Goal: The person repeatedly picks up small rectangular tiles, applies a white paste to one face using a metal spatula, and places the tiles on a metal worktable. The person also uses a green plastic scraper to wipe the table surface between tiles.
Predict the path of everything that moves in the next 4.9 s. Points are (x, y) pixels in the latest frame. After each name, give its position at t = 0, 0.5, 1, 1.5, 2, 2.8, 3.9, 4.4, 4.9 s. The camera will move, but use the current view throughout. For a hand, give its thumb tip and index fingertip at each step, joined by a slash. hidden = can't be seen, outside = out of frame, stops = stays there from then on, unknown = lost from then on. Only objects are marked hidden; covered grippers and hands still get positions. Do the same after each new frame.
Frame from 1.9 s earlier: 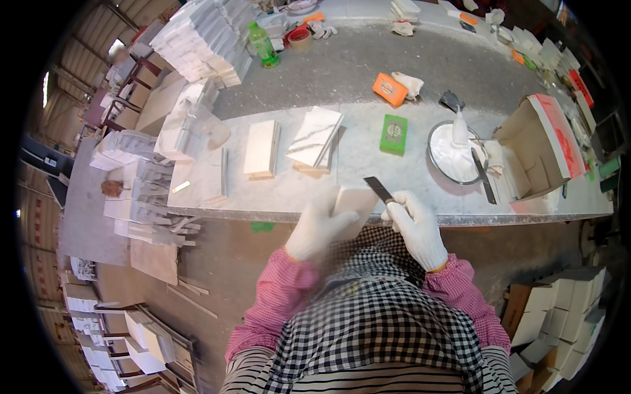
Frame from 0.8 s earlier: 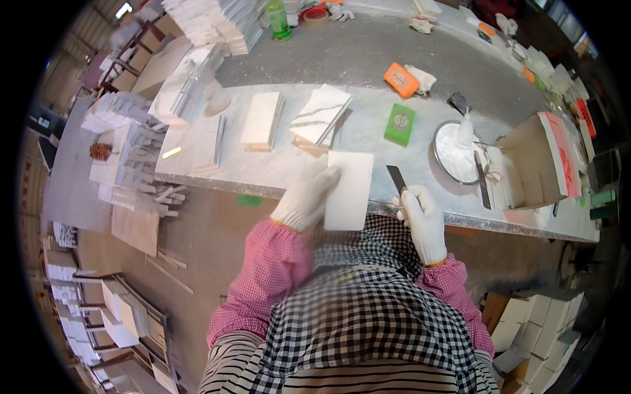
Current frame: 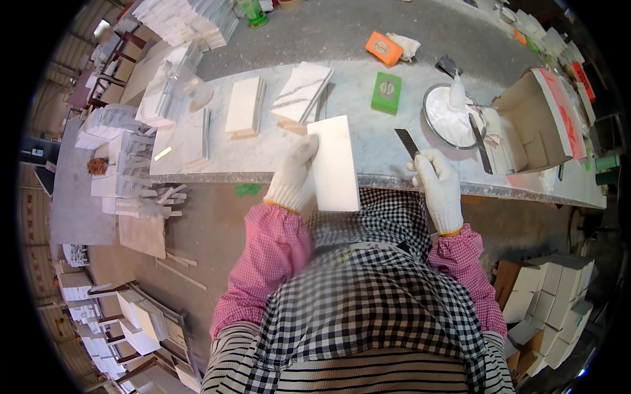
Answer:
white rectangular tile: (334, 164) (336, 165) (351, 152) (383, 134) (406, 125) (432, 128) stops
flat metal scraper blade: (408, 144) (423, 136) (457, 121) (456, 120) (470, 108) (491, 96) (487, 97) (488, 102) (486, 125)
left hand: (310, 136)/(322, 132) (314, 138)/(326, 137) (335, 121)/(345, 121) (385, 111)/(389, 105) (415, 106)/(419, 103) (437, 110)/(434, 109) stops
right hand: (420, 159)/(414, 159) (435, 153)/(430, 152) (462, 135)/(459, 134) (457, 132)/(454, 136) (468, 131)/(462, 137) (477, 126)/(468, 126) (474, 128)/(469, 125) (477, 132)/(473, 128) (471, 112)/(472, 109)

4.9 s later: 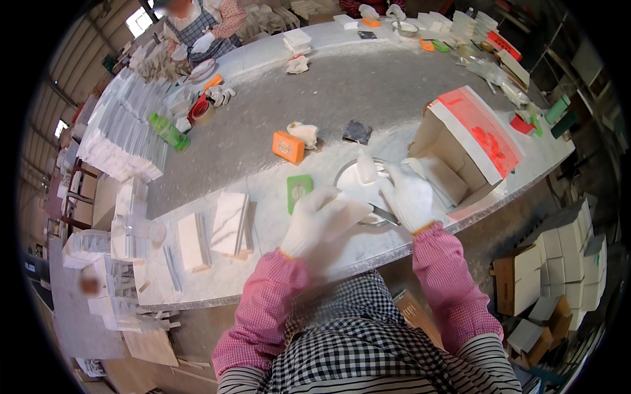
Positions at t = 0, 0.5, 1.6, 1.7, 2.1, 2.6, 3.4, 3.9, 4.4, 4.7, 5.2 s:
white rectangular tile: (342, 221) (340, 218) (348, 214) (347, 214) (347, 214) (347, 214) (346, 216) (336, 222) (333, 228) (328, 229) (323, 237)
small translucent glue bottle: (366, 166) (365, 167) (376, 196) (376, 196) (377, 196) (377, 197) (376, 177) (352, 173) stops
left hand: (340, 203)/(343, 201) (341, 204)/(343, 201) (344, 198)/(344, 195) (344, 198)/(344, 196) (344, 198)/(344, 195) (344, 199)/(344, 196) (343, 199)/(343, 196) (328, 201)/(333, 197) (320, 198)/(327, 192) (314, 198)/(321, 193) (326, 220)/(322, 209)
right hand: (383, 180)/(385, 174) (361, 156)/(371, 161) (387, 193)/(384, 190) (386, 194)/(383, 191) (387, 195)/(385, 190) (386, 196)/(384, 190) (385, 177)/(382, 174) (354, 171)/(359, 170) (361, 172)/(363, 169) (364, 198)/(362, 193) (331, 254)/(332, 254)

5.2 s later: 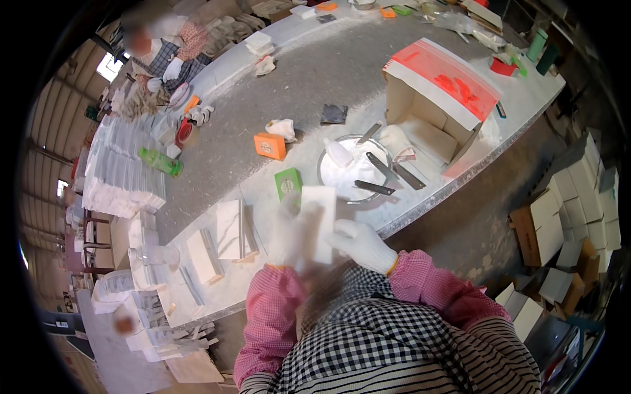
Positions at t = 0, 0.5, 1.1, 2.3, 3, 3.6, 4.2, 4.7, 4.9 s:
white rectangular tile: (317, 224) (296, 238) (295, 256) stops
flat metal scraper blade: (375, 187) (375, 187) (362, 190) (293, 246) (293, 245) (294, 247) (293, 255) (298, 245) (297, 245)
left hand: (315, 206)/(311, 196) (311, 252)/(283, 235) (303, 274)/(282, 249) (314, 275)/(288, 235) (316, 273)/(288, 234) (313, 272)/(291, 237) (313, 272)/(292, 238) (314, 273)/(297, 233) (314, 272)/(297, 234)
right hand: (329, 238)/(331, 238) (362, 212)/(362, 206) (381, 193)/(386, 182) (317, 238)/(309, 229) (322, 234)/(311, 228) (322, 238)/(310, 231) (321, 246)/(312, 237) (325, 234)/(322, 228) (324, 236)/(321, 229)

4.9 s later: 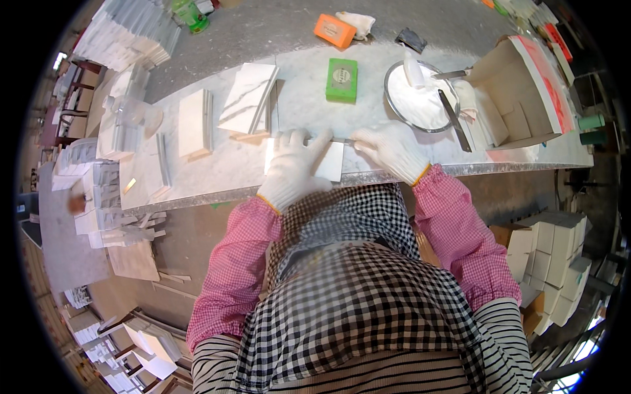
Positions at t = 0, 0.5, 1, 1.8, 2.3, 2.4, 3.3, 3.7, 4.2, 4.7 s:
flat metal scraper blade: (341, 140) (342, 143) (340, 141) (346, 144) (345, 152) (346, 154) (344, 152) (344, 141) (357, 141) (348, 126)
right hand: (359, 147)/(358, 139) (356, 148)/(355, 142) (355, 146)/(354, 141) (346, 159)/(352, 158) (341, 173)/(348, 169) (341, 175)/(347, 171) (342, 169)/(347, 170) (342, 157)/(347, 160) (358, 157)/(360, 156) (362, 145)/(354, 148)

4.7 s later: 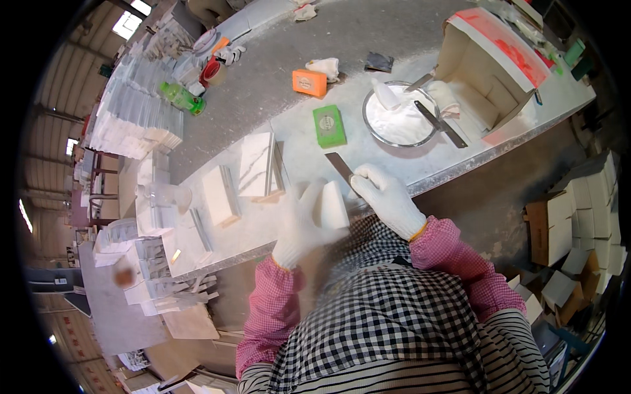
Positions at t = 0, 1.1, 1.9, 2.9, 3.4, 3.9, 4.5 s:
white rectangular tile: (325, 207) (334, 209) (334, 210) (340, 219) (342, 223) (342, 221) (337, 218)
flat metal scraper blade: (340, 167) (333, 166) (330, 169) (339, 183) (347, 194) (336, 182) (338, 207)
left hand: (342, 230)/(320, 181) (351, 224)/(329, 184) (351, 222)/(325, 183) (356, 234)/(333, 194) (359, 240)/(337, 198) (360, 242)/(337, 197) (356, 235)/(330, 193)
right hand: (356, 180)/(353, 184) (351, 181)/(346, 183) (350, 183)/(346, 182) (358, 194)/(358, 199) (364, 206)/(365, 211) (358, 192)/(355, 195) (358, 216)/(356, 218)

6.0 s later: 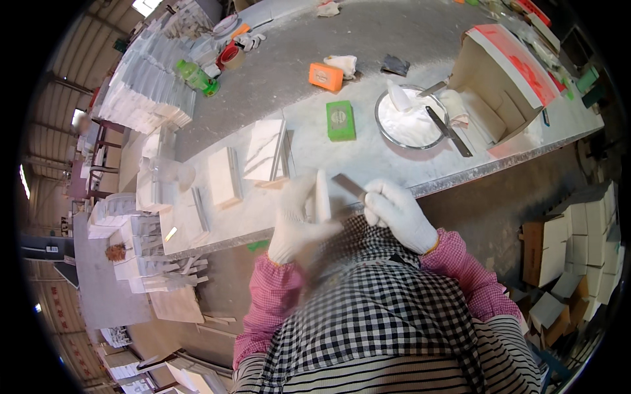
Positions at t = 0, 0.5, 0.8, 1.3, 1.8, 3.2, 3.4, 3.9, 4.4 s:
white rectangular tile: (321, 200) (327, 223) (329, 226) (321, 223) (286, 198) (283, 151) stops
flat metal scraper blade: (350, 186) (335, 165) (319, 164) (318, 202) (375, 170) (384, 171) stops
green sanding block: (340, 120) (340, 120) (340, 120) (340, 120) (340, 120) (299, 127) (299, 122) (298, 126) (297, 138)
left hand: (335, 222)/(317, 174) (301, 194)/(329, 192) (307, 196)/(335, 195) (297, 192)/(325, 193) (278, 179)/(275, 172) (280, 128)/(275, 119) (279, 125)/(274, 118) (279, 127)/(276, 123) (279, 127)/(277, 122)
right hand: (369, 199)/(363, 205) (352, 178)/(346, 179) (341, 174)/(334, 178) (339, 211)/(336, 215) (391, 177)/(391, 170) (294, 130)/(304, 112) (295, 126)/(305, 109) (293, 131)/(303, 111) (294, 149)/(305, 124)

